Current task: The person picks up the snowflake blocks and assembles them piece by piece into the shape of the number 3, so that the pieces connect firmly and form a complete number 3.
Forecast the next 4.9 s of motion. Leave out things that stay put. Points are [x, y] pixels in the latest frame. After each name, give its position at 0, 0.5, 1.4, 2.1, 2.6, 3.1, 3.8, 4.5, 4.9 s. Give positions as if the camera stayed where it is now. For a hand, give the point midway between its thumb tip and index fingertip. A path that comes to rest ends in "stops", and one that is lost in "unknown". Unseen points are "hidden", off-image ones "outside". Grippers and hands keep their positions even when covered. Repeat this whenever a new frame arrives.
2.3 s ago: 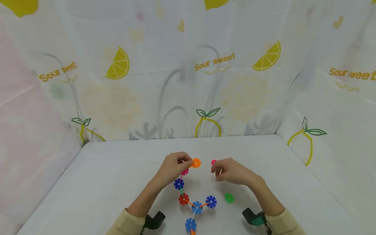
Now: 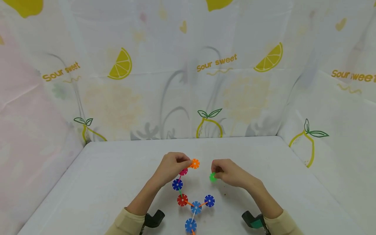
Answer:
multicolored snowflake block assembly: [196, 208] [199, 209] [200, 209] [200, 210] [204, 211] [203, 207] stops
green snowflake block: [213, 177] [209, 169] [205, 165] [205, 166] [205, 166] [204, 162] stops
right hand: [211, 177] [207, 170] [203, 170] [202, 171] [202, 170] [203, 164] [210, 164] [212, 170] [212, 172]

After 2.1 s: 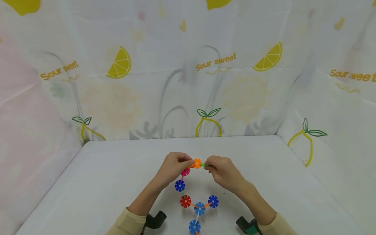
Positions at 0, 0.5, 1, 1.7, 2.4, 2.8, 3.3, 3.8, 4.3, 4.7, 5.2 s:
pink snowflake block: [216, 163] [216, 163] [216, 163] [216, 163] [215, 164] [216, 167] [218, 168] [220, 172] [219, 170] [217, 168] [212, 165]
right hand: [201, 170] [202, 169] [202, 164] [210, 163] [211, 169] [211, 171] [214, 171] [216, 172] [216, 170] [214, 168] [208, 165]

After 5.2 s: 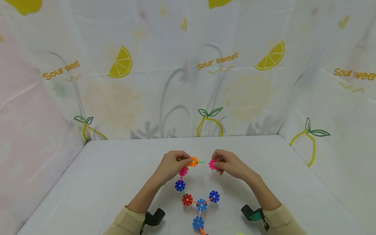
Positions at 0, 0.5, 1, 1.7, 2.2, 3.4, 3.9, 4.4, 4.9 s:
green snowflake block: [201, 162] [201, 162] [202, 163] [202, 163] [202, 163] [203, 164] [201, 161] [197, 159] [194, 157]
pink snowflake block: [213, 164] [211, 165] [210, 165] [210, 164] [209, 163] [209, 165] [207, 161] [203, 159] [200, 157]
right hand: [209, 165] [207, 165] [205, 165] [205, 163] [205, 163] [204, 164] [205, 159] [206, 160] [195, 186]

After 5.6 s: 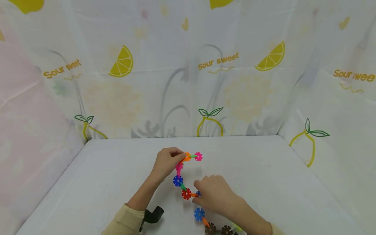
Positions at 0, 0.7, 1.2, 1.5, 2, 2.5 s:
multicolored snowflake block assembly: [199, 196] [203, 192] [206, 183] [207, 179] [201, 176] [199, 168]
orange snowflake block: [187, 157] [185, 158] [183, 156] [182, 155] [179, 152] [181, 146]
green snowflake block: [193, 157] [191, 156] [188, 154] [184, 158] [177, 158] [179, 152]
pink snowflake block: [199, 157] [195, 157] [188, 159] [184, 161] [177, 163] [178, 158]
left hand: [183, 156] [182, 155] [178, 153] [180, 154] [176, 149] [180, 144]
right hand: [193, 200] [199, 196] [204, 187] [203, 180] [197, 172] [198, 167]

